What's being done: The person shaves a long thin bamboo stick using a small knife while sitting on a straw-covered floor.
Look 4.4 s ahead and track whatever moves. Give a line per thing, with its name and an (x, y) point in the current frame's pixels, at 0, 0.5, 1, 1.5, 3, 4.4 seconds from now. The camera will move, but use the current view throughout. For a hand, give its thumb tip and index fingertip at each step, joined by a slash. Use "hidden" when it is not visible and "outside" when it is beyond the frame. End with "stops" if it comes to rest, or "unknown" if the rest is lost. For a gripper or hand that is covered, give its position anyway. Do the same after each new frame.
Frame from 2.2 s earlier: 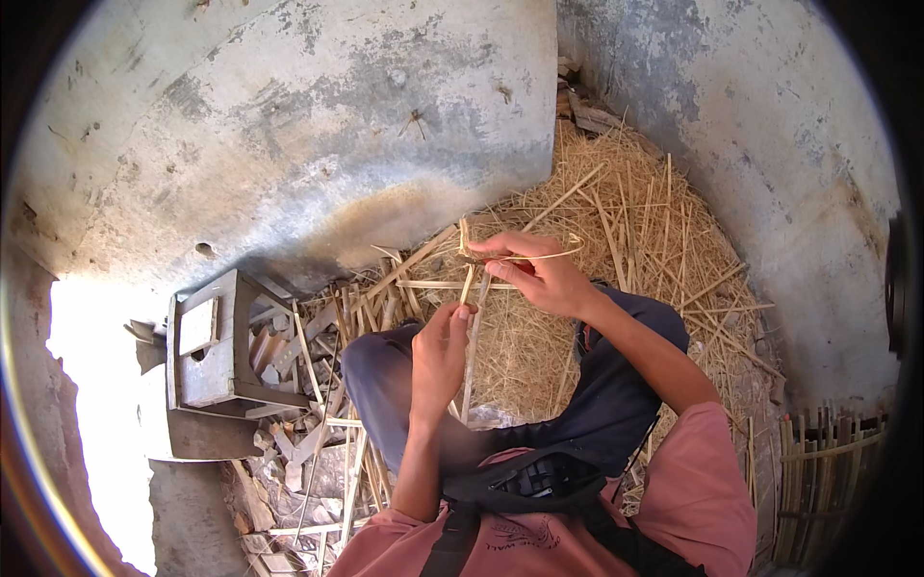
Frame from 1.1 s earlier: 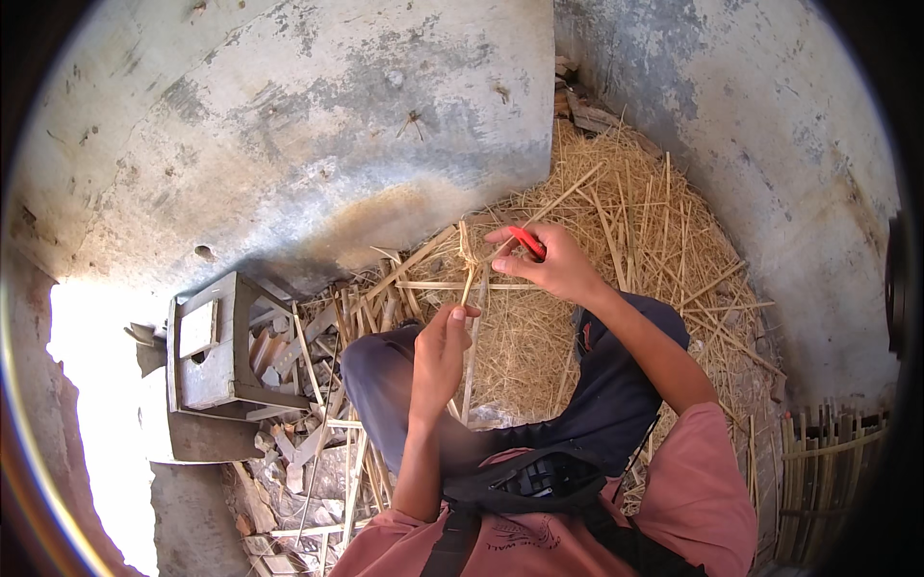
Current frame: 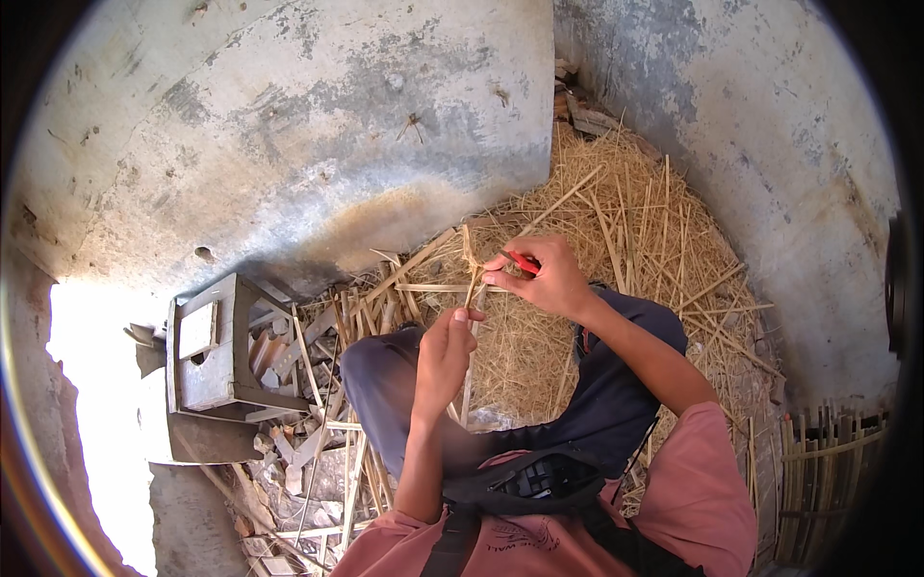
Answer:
flat bamboo stick with a bent tip: (458, 343) (462, 345) (471, 344) (471, 349) (271, 434) (454, 320)
red utility knife: (528, 265) (529, 264) (529, 253) (524, 256) (521, 285) (506, 279)
thin curved bamboo strip: (260, 525) (260, 525) (260, 525) (260, 525) (313, 470) (319, 474)
left hand: (459, 312)/(480, 320) (465, 311)/(485, 321) (487, 325)/(491, 319) (492, 350)/(490, 336) (234, 423)/(255, 436) (460, 321)/(461, 321)
right hand: (487, 279)/(497, 268) (487, 276)/(496, 265) (491, 274)/(486, 245) (492, 265)/(487, 247) (494, 306)/(470, 280) (485, 294)/(489, 276)

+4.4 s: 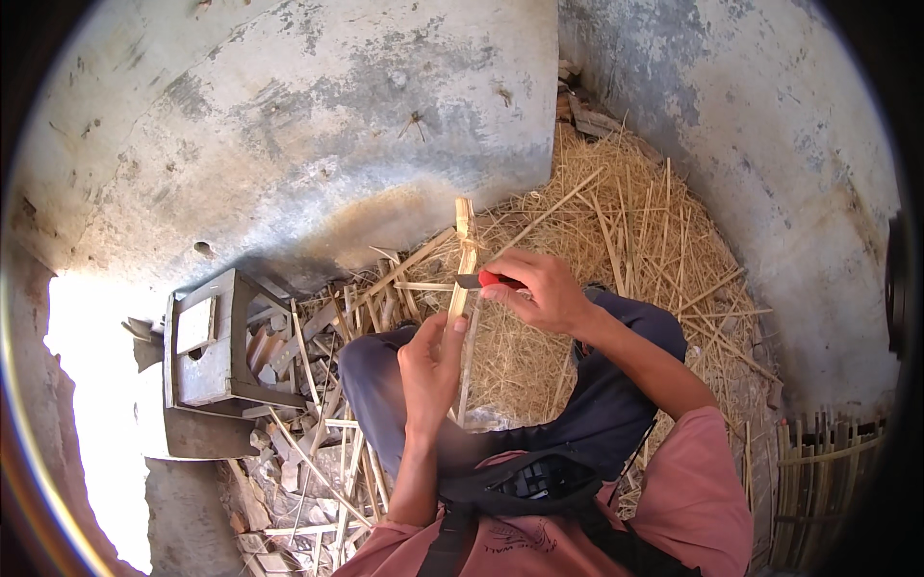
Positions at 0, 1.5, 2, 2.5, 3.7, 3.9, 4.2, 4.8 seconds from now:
flat bamboo stick with a bent tip: (452, 320) (464, 330) (465, 344) (472, 356) (447, 348) (454, 355) (449, 371) (450, 376)
red utility knife: (505, 280) (526, 262) (532, 259) (538, 262) (519, 288) (519, 270) (517, 268) (513, 275)
left hand: (458, 322)/(459, 321) (468, 334)/(464, 333) (460, 337)/(487, 349) (462, 338)/(497, 360) (447, 320)/(468, 328) (454, 321)/(458, 313) (454, 286)/(454, 251) (461, 282)/(455, 267)
right hand: (484, 295)/(488, 277) (491, 273)/(499, 263) (495, 269)/(495, 273) (508, 259)/(511, 272) (476, 298)/(466, 278) (476, 285)/(476, 268) (478, 288)/(473, 265) (476, 296)/(476, 274)

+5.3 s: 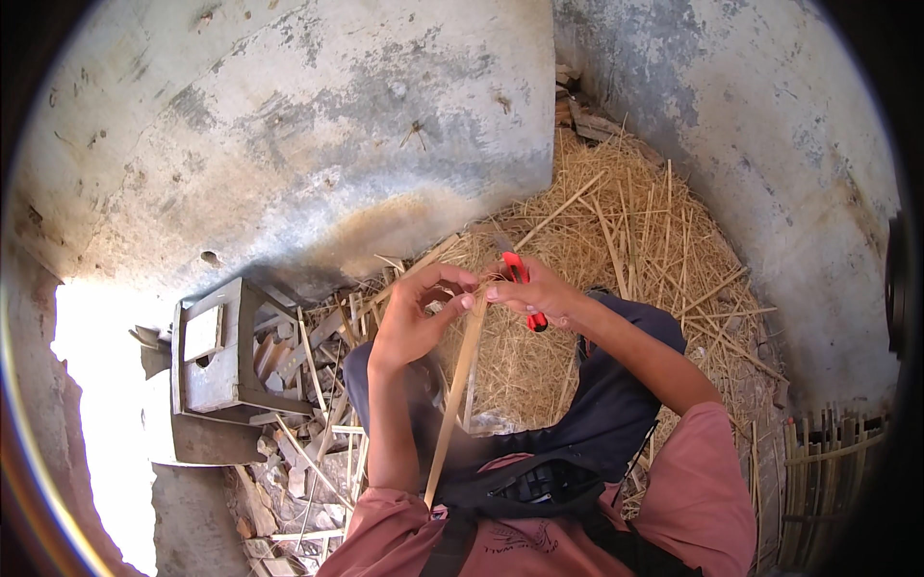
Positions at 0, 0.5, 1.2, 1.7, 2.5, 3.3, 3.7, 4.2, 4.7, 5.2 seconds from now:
flat bamboo stick with a bent tip: (458, 381) (463, 377) (469, 370) (474, 368) (462, 267) (536, 226) (444, 194) (472, 187) (479, 189) (485, 207)
red utility knife: (521, 283) (524, 279) (533, 273) (550, 256) (612, 213) (606, 205) (538, 261) (503, 305) (511, 306) (514, 295)
left hand: (470, 297)/(471, 281) (469, 286)/(472, 281) (464, 299)/(465, 296) (463, 322)/(472, 300) (440, 346)/(466, 341) (457, 364)/(470, 367) (458, 337)/(471, 334) (469, 338)/(483, 333) (469, 336)/(485, 340) (473, 338)/(486, 345)
right hand: (486, 290)/(479, 283) (492, 285)/(484, 277) (498, 285)/(488, 270) (522, 253)/(506, 248) (584, 187)/(579, 169) (573, 171)/(570, 163) (508, 262)/(516, 248) (485, 326)/(493, 304) (485, 322)/(493, 306) (489, 310)/(499, 297)

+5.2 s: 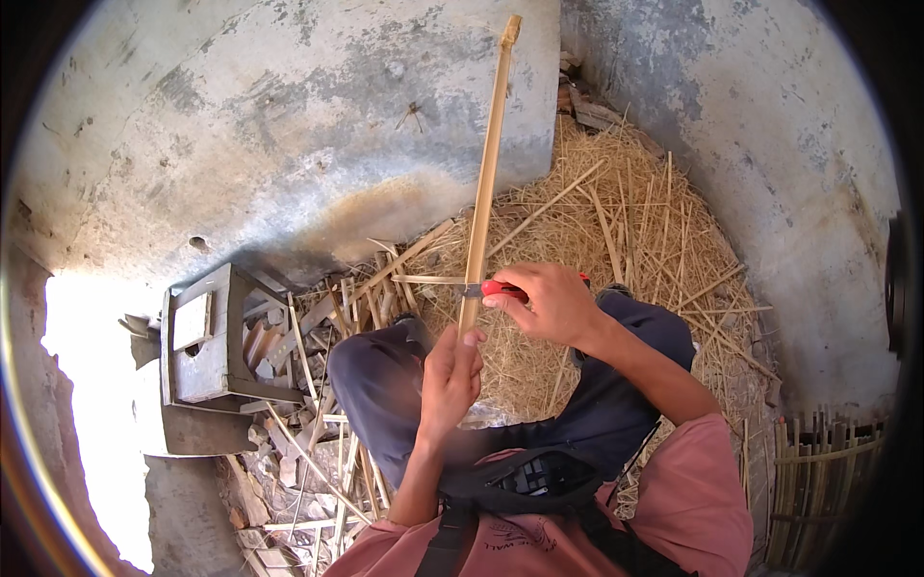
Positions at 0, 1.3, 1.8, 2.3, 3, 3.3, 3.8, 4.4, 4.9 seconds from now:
flat bamboo stick with a bent tip: (485, 195) (475, 252) (471, 249) (514, 235) (485, 219) (482, 227) (487, 223) (489, 271) (462, 229)
red utility knife: (514, 288) (511, 263) (596, 190) (560, 239) (558, 221) (509, 281) (508, 279) (593, 195) (544, 247)
left hand: (470, 333)/(483, 339) (444, 385)/(455, 392) (432, 398)/(445, 404) (470, 380)/(477, 373) (467, 315)/(484, 308) (468, 314)/(481, 304) (464, 321)/(479, 316) (459, 371)/(470, 366) (444, 333)/(467, 327)
right hand: (488, 304)/(498, 290) (492, 273)/(496, 260) (575, 181)/(579, 181) (523, 226)/(514, 219) (539, 223)/(546, 204) (502, 289)/(507, 272) (495, 287)/(511, 280) (578, 189)/(585, 189) (518, 249)/(509, 230)

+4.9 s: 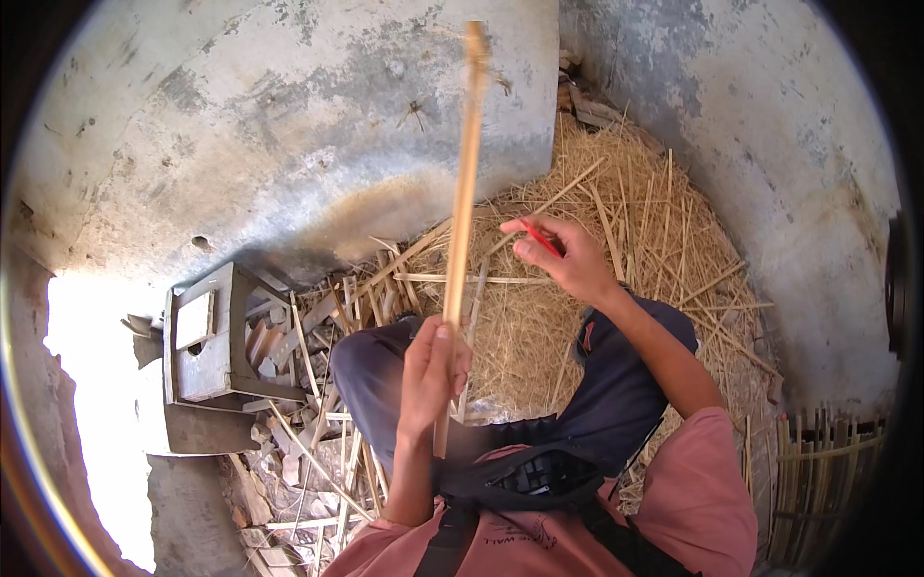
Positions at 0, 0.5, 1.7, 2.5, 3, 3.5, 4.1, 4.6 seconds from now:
flat bamboo stick with a bent tip: (462, 224) (532, 213) (466, 175) (465, 183) (484, 232) (509, 264) (472, 205) (464, 184)
red utility knife: (544, 241) (573, 214) (499, 301) (501, 284) (530, 224) (587, 167) (521, 249) (492, 310)
left hand: (445, 327)/(468, 322) (492, 344)/(487, 345) (487, 313)/(472, 314) (471, 319)/(463, 338) (465, 358)/(462, 379) (459, 401)/(457, 415) (473, 347)/(472, 352) (493, 328)/(478, 317)
right hand: (518, 243)/(509, 225) (537, 211)/(530, 210) (488, 316)/(483, 289) (489, 293)/(489, 273) (511, 230)/(514, 217) (567, 160)/(564, 161) (505, 260)/(507, 250) (483, 326)/(483, 303)

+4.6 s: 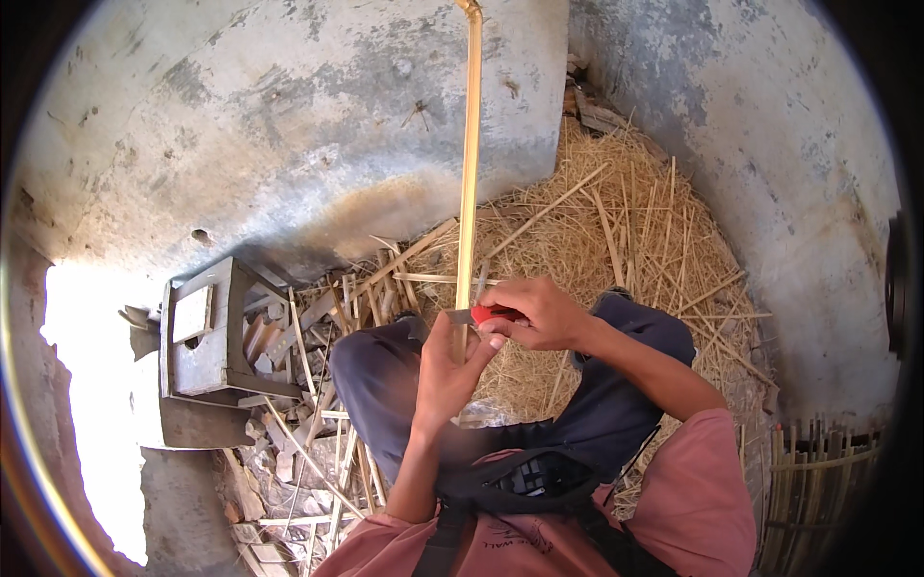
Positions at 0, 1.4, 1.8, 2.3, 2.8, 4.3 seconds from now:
flat bamboo stick with a bent tip: (469, 188) (463, 194) (467, 208) (479, 254) (487, 290) (515, 228)
red utility knife: (494, 314) (489, 309) (496, 284) (526, 210) (558, 178) (562, 203)
left hand: (494, 333)/(480, 321) (488, 330)/(462, 342) (487, 345)/(455, 359) (479, 400)/(447, 403) (467, 440)/(439, 445) (472, 362)/(469, 367)
right hand: (485, 330)/(485, 307) (477, 321)/(480, 301) (484, 291)/(487, 275) (510, 216)/(514, 207) (539, 176)/(543, 177) (537, 199)/(532, 205)

